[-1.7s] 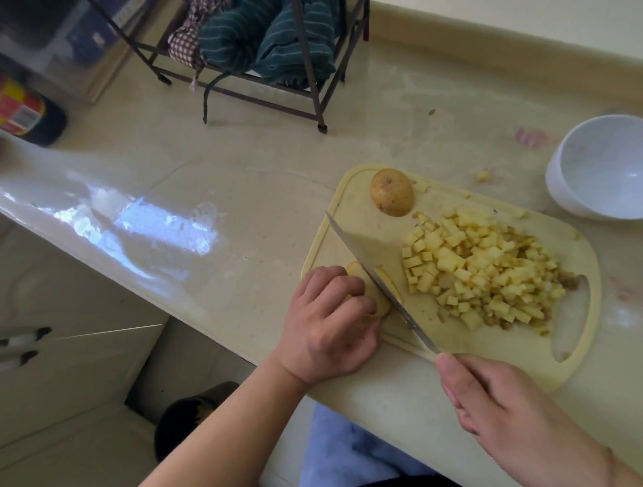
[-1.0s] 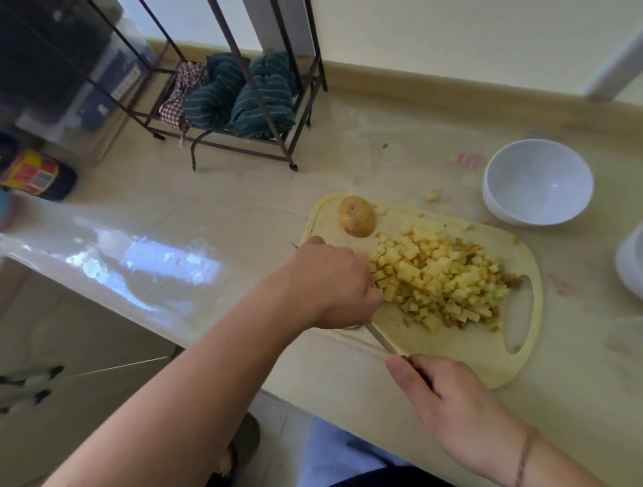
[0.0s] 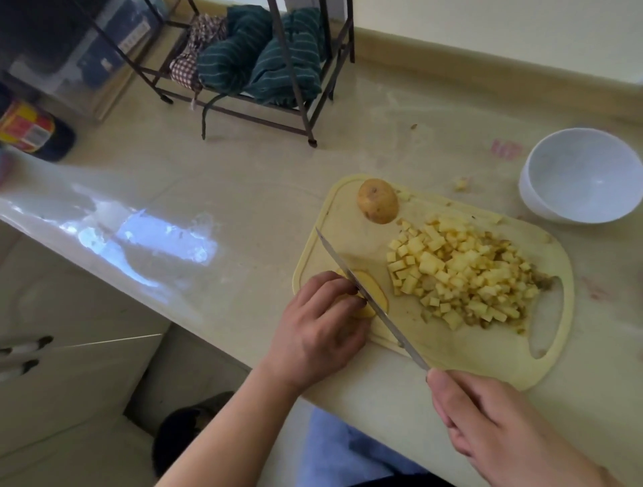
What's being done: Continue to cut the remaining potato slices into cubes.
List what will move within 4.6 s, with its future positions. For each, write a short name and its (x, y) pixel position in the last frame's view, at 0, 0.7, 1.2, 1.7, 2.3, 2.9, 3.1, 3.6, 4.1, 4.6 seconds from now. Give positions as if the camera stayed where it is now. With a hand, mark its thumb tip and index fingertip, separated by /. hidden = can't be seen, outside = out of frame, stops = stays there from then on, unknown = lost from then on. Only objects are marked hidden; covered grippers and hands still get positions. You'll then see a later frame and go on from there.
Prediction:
cleaver with wooden handle: (382, 313) (372, 307) (372, 296) (363, 312) (343, 286) (348, 304) (348, 307) (331, 290) (351, 268) (442, 292)
stack of potato slices: (364, 295) (363, 294) (349, 292) (357, 302) (346, 286) (352, 304) (353, 307) (354, 303) (349, 307) (361, 314)
left hand: (361, 311)/(354, 296) (360, 307)/(355, 296) (355, 306)/(348, 299) (347, 307)/(347, 303) (348, 305)/(346, 303) (342, 310)/(342, 308) (340, 310)/(342, 309) (342, 307)/(342, 307) (344, 311)/(339, 312) (394, 347)/(370, 253)
right hand: (434, 379)/(450, 414) (413, 352)/(439, 406) (411, 347)/(437, 396) (411, 372)/(432, 412) (381, 336)/(412, 378) (391, 361)/(423, 404) (393, 368)/(422, 405) (374, 341)/(402, 376) (397, 314)/(417, 378) (483, 360)/(505, 437)

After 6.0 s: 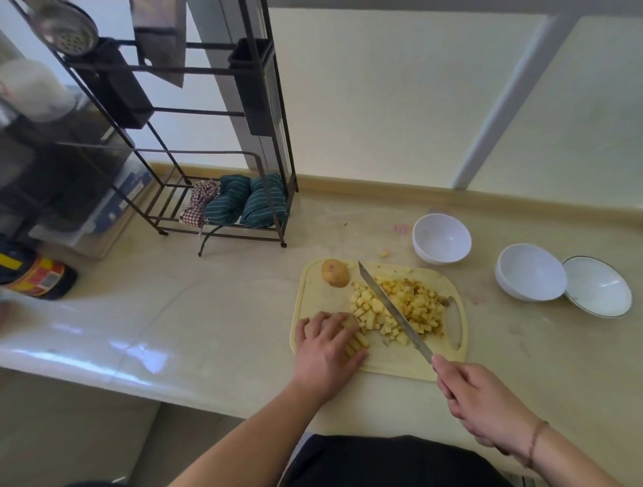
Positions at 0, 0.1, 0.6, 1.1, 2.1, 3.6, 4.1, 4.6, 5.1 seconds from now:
cleaver with wooden handle: (402, 320) (401, 321) (398, 317) (374, 328) (356, 336) (347, 333) (354, 344) (356, 330) (349, 339)
stack of potato slices: (354, 341) (353, 343) (346, 342) (346, 334) (328, 328) (335, 332) stops
left hand: (366, 351)/(356, 329) (365, 355)/(357, 329) (340, 352)/(358, 321) (346, 350)/(341, 317) (343, 343)/(319, 307) (337, 334)/(333, 324) (335, 332)/(334, 328) (335, 337)/(333, 328) (333, 336)/(329, 333)
right hand: (431, 354)/(453, 393) (431, 356)/(455, 394) (428, 352)/(449, 389) (403, 352)/(423, 390) (377, 369)/(391, 409) (369, 365)/(386, 406) (382, 373)/(396, 419) (377, 361)/(393, 399) (375, 370)/(395, 410)

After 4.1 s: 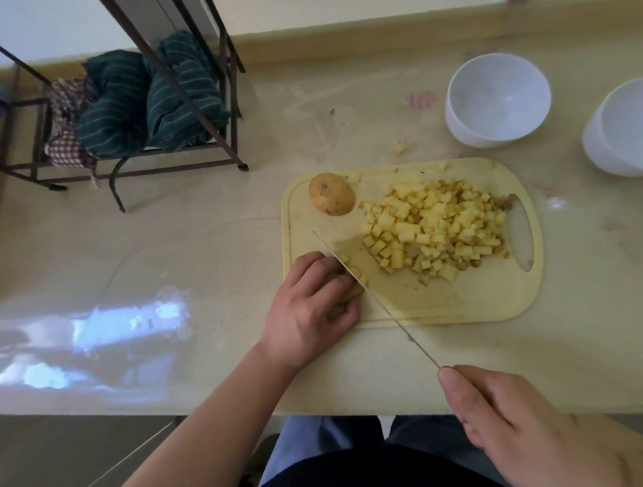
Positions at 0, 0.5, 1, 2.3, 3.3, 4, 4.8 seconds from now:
cleaver with wooden handle: (386, 309) (382, 282) (375, 301) (387, 282) (350, 283) (359, 302) (333, 286)
stack of potato slices: (348, 281) (348, 288) (345, 287) (342, 284) (339, 286) (336, 286) (330, 281)
left hand: (349, 282)/(346, 275) (350, 287)/(344, 276) (347, 288)/(340, 285) (344, 291)/(337, 290) (344, 289)/(336, 289) (339, 292)/(334, 291) (336, 290)/(333, 289)
right hand: (451, 369)/(468, 407) (431, 337)/(456, 373) (437, 362)/(463, 392) (442, 343)/(471, 384) (403, 333)/(436, 365) (417, 357)/(454, 384) (385, 338)/(410, 370)

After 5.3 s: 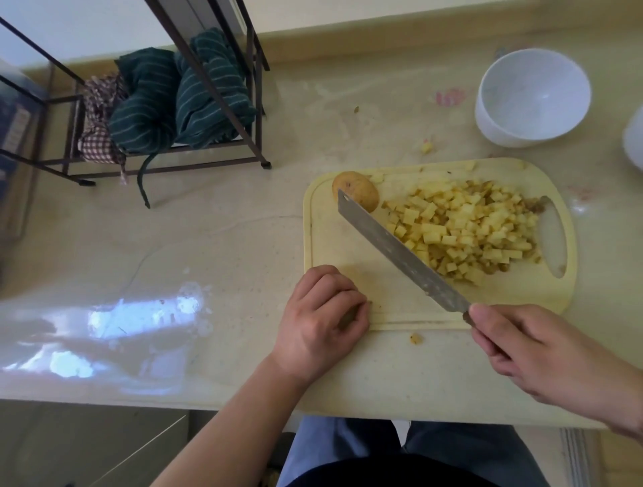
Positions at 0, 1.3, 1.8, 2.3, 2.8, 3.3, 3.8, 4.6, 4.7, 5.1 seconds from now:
cleaver with wooden handle: (410, 263) (462, 296) (470, 285) (516, 238) (553, 249) (456, 272) (371, 302) (367, 313) (361, 309) (364, 274)
stack of potato slices: hidden (358, 300) (358, 300) (358, 300) (358, 300) (344, 301) (347, 300) (353, 299) (350, 295) (344, 294)
left hand: (362, 293)/(355, 294) (452, 224)/(425, 228) (440, 195)/(424, 205) (421, 344)/(420, 331) (456, 252)/(467, 244) (359, 296)/(341, 270) (352, 301)/(339, 283) (350, 301)/(345, 295) stops
right hand: (470, 311)/(505, 354) (540, 384)/(504, 332) (522, 363)/(511, 324) (607, 329)/(593, 364) outside (521, 340)/(547, 384) (424, 347)/(457, 388) (426, 372)/(463, 399) (418, 367)/(455, 397) (414, 319)/(450, 364)

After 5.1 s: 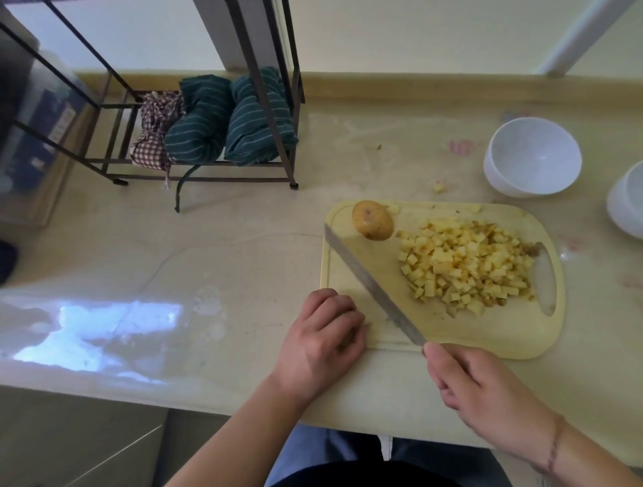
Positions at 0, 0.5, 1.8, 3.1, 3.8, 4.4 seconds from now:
cleaver with wooden handle: (381, 295) (372, 324) (363, 324) (351, 315) (410, 293) (460, 287)
stack of potato slices: (359, 312) (351, 310) (345, 319) hidden hidden hidden
left hand: (358, 318)/(353, 315) (354, 324)/(350, 321) (345, 327)/(341, 326) (349, 324)/(343, 317) (392, 295)/(388, 294) (403, 272)/(396, 272)
right hand: (427, 339)/(453, 385) (425, 380)/(456, 412) (412, 375)/(442, 417) (399, 371)/(429, 403) (457, 349)/(480, 387) (523, 341)/(539, 381)

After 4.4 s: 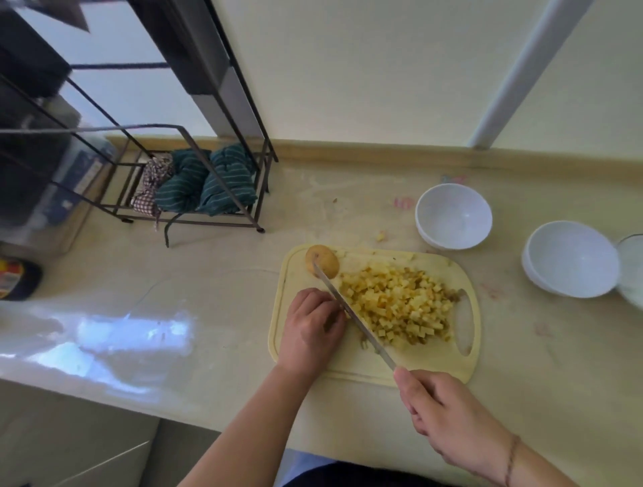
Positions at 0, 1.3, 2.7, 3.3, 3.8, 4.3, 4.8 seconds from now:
cleaver with wooden handle: (361, 324) (341, 336) (383, 307) (330, 365) (356, 335) (334, 329) (320, 334)
potato end piece with skin: (321, 262) (321, 262) (325, 259) (241, 317) (274, 319) (306, 321) (312, 329)
left hand: (340, 308)/(336, 307) (262, 270)/(272, 274) (332, 263)/(330, 243) (219, 301)/(248, 313) (272, 309)/(286, 315) (322, 325)/(301, 298) (312, 335)/(308, 314)
right hand: (395, 371)/(417, 408) (364, 384)/(400, 400) (411, 369)/(438, 405) (368, 380)/(384, 428) (392, 354)/(403, 398) (358, 366)/(369, 408) (343, 386)/(359, 426)

